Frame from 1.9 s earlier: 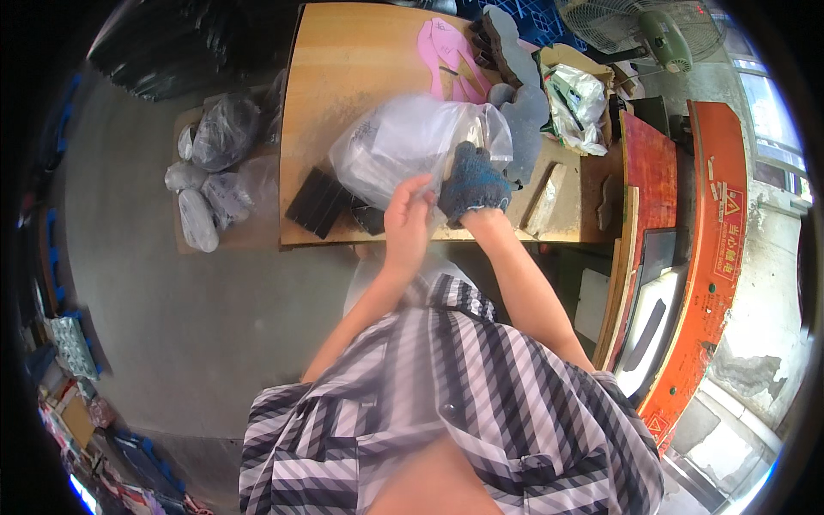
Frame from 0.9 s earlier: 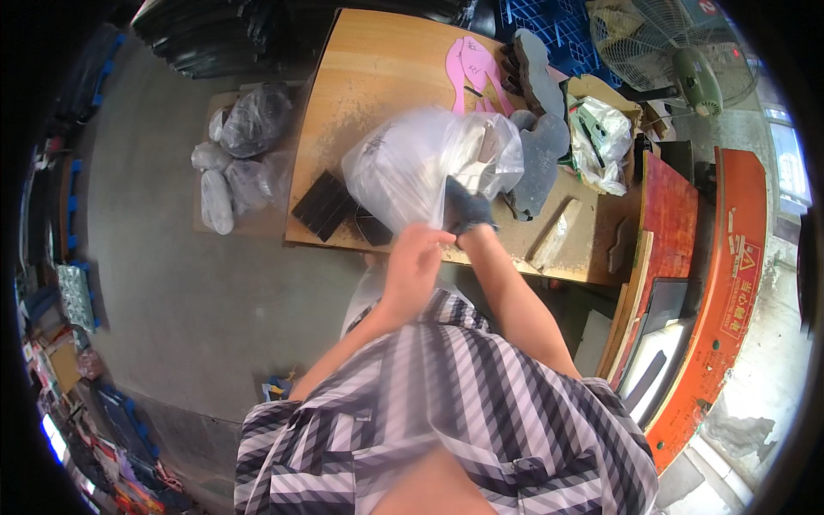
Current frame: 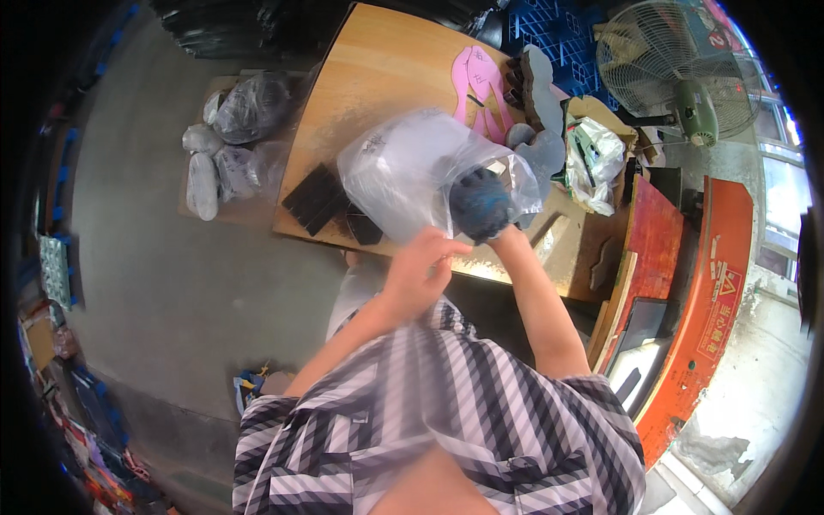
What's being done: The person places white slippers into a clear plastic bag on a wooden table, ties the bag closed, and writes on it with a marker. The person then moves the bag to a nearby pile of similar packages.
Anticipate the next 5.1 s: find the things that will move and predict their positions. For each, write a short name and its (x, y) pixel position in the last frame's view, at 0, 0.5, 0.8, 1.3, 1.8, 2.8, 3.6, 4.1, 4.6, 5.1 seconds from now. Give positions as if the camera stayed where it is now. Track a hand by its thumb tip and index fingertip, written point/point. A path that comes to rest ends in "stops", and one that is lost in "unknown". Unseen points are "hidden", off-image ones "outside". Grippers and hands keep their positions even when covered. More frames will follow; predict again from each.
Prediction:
clear plastic bag: (425, 175) (412, 174) (417, 176) (422, 182) (426, 183) (450, 180) (445, 201) (449, 201) (453, 182) (466, 191)
white slippers: (476, 183) (445, 174) hidden hidden hidden (485, 183) (474, 202) (453, 212) (469, 186) (490, 193)
left hand: (445, 260)/(462, 252) (452, 266)/(476, 259) (449, 267)/(474, 260) (433, 305)/(449, 302) (427, 261)/(442, 261) (452, 271)/(467, 262) (480, 173)/(478, 171) (477, 183)/(488, 177) (504, 120)/(502, 116) (547, 166)/(542, 157)
right hand: (455, 209)/(460, 199) (446, 155)/(451, 137) (424, 172)/(429, 153) (419, 179)/(423, 163) (429, 200)/(433, 178) (415, 275)/(411, 258) (387, 274)/(382, 271) (373, 274)/(375, 264) (376, 268)/(378, 263) (372, 283)/(381, 271)

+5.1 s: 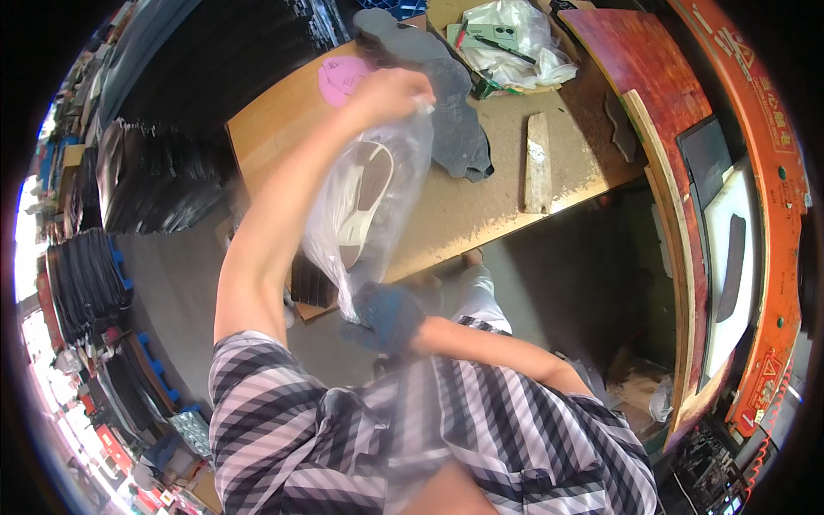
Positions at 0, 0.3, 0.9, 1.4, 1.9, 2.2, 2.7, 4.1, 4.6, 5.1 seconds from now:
clear plastic bag: (367, 203) (367, 207) (375, 205) (373, 195) (378, 200) (374, 206) (373, 194) stops
left hand: (431, 104)/(424, 99) (380, 133)/(386, 125) (389, 134)/(385, 125) (405, 98)/(411, 93) (425, 123)/(441, 112) (386, 136)/(387, 131) (390, 120)/(388, 117) (393, 101)/(412, 88) (416, 109)/(423, 100) (403, 116)/(400, 118)
right hand: (348, 332)/(359, 315) (353, 331)/(356, 316) (348, 322)/(363, 314) (349, 314)/(356, 307) (349, 314)/(363, 306) (343, 316)/(357, 306) (351, 315)/(357, 305) (342, 307)/(352, 298) stops

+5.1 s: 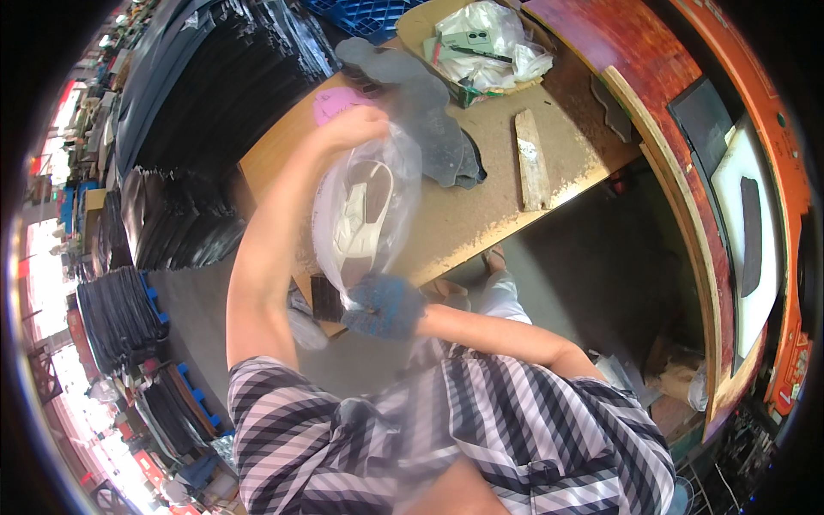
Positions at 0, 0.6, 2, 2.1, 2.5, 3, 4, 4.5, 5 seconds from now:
clear plastic bag: (367, 209) (357, 213) (371, 249) (379, 243) (396, 232) (405, 225) stops
white slippers: (362, 216) (355, 217) (367, 234) (376, 227) hidden hidden hidden hidden hidden
left hand: (387, 137)/(386, 140) (359, 130)/(371, 123) (330, 170)/(314, 133) (354, 166)/(358, 134) (406, 216)/(395, 189) (406, 189)/(408, 184) (395, 194)/(392, 196) (384, 219)/(381, 217) (419, 186)/(412, 197)
right hand: (350, 316)/(361, 309) (338, 311)/(348, 305) (368, 199)/(357, 190) (374, 178)/(368, 175) (396, 135)/(389, 141) (419, 181)/(417, 182) (405, 188)/(390, 181) (424, 191)/(419, 186) (415, 202)/(411, 198)

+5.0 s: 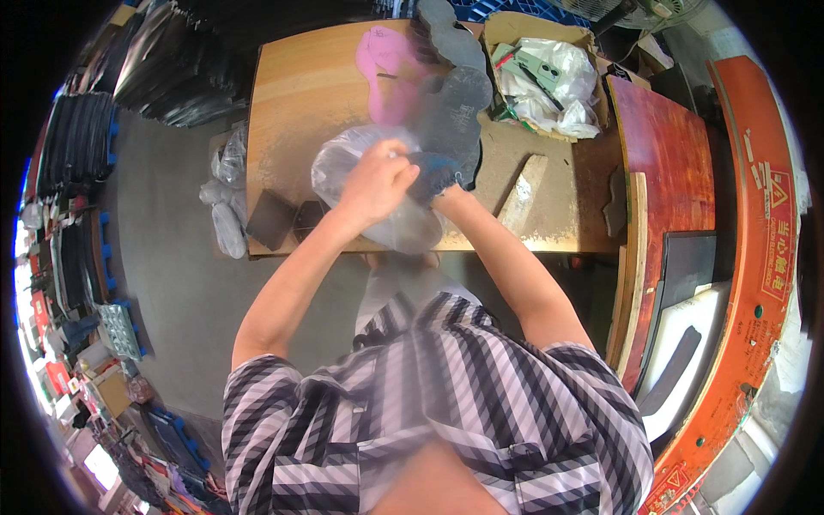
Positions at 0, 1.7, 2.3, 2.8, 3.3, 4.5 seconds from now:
clear plastic bag: (380, 191) (383, 190) (381, 166) (337, 186) (386, 196) (370, 178)
teal-handled scissors: hidden (747, 408) (747, 408) (707, 365) (530, 236) (415, 233)
left hand: (415, 167)/(401, 172) (378, 152)/(370, 156) (368, 114)/(359, 106) (327, 159)/(315, 161) (387, 174)/(386, 169) (389, 174)/(383, 172)
right hand: (399, 176)/(396, 170) (639, 292)/(642, 281) (758, 410)/(753, 419) (755, 382)/(758, 384) (515, 200)/(508, 181) (407, 205)/(407, 202)

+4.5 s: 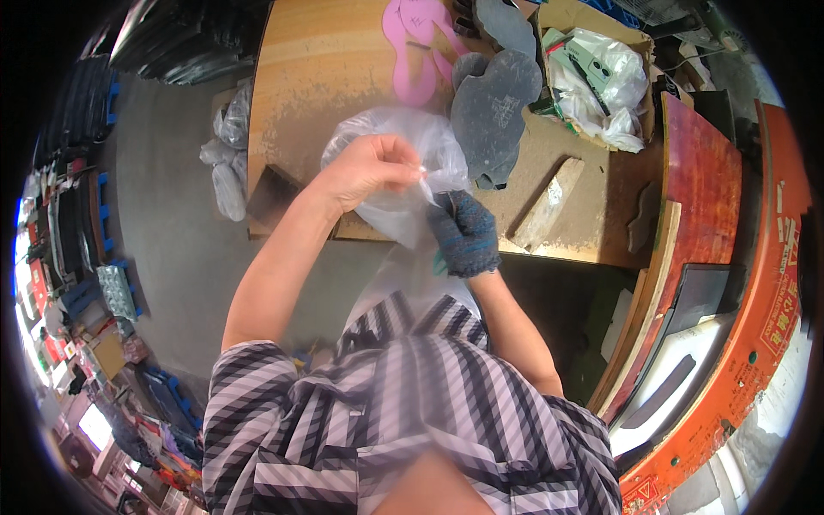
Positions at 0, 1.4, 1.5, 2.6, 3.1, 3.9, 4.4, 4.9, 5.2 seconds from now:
teal-handled scissors: (442, 245) (465, 231) (468, 230) (470, 225) (474, 210) (479, 188) (562, 197) (564, 167) (564, 167)
left hand: (417, 172)/(410, 168) (408, 159)/(401, 166) (408, 165)/(401, 168) (396, 169)/(405, 166) (399, 171)/(399, 167) (401, 194)/(392, 195) (299, 221)/(304, 212) (393, 228)/(409, 226) (395, 223)/(415, 221)
right hand: (434, 208)/(433, 204) (436, 174)/(422, 160) (434, 180)/(422, 161) (426, 185)/(420, 169) (419, 179)/(416, 155) (415, 168)/(417, 154) (558, 149)/(563, 138) (405, 185)/(423, 138) (403, 164)/(421, 126)

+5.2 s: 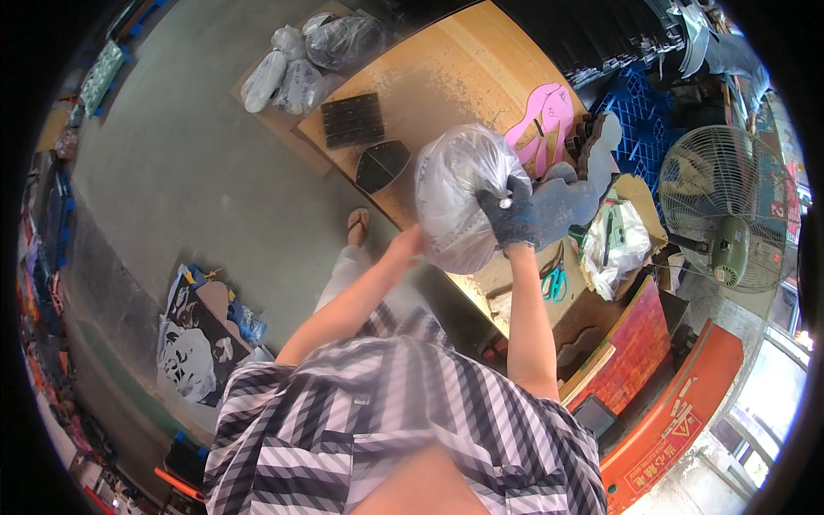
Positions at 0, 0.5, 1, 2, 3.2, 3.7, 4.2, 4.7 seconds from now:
clear plastic bag: (466, 197) (453, 232) (314, 213) (440, 233) (442, 226) (442, 226) (451, 224) (437, 220)
black marker: (608, 241) (608, 241) (608, 241) (608, 241) (372, 302) (462, 456) (453, 299) (464, 275)
left hand: (417, 225)/(429, 236) (398, 226)/(423, 254) (289, 158)/(330, 167) (390, 194)/(407, 199) (345, 287)/(354, 283) (356, 218)/(350, 210) (494, 221)/(497, 209) (488, 219)/(490, 206)
right hand: (484, 193)/(510, 180) (500, 212)/(512, 193) (386, 217)/(393, 201) (602, 254)/(615, 257) (342, 310)/(350, 305) (457, 410)/(464, 412) (457, 282)/(460, 282) (463, 253)/(471, 252)

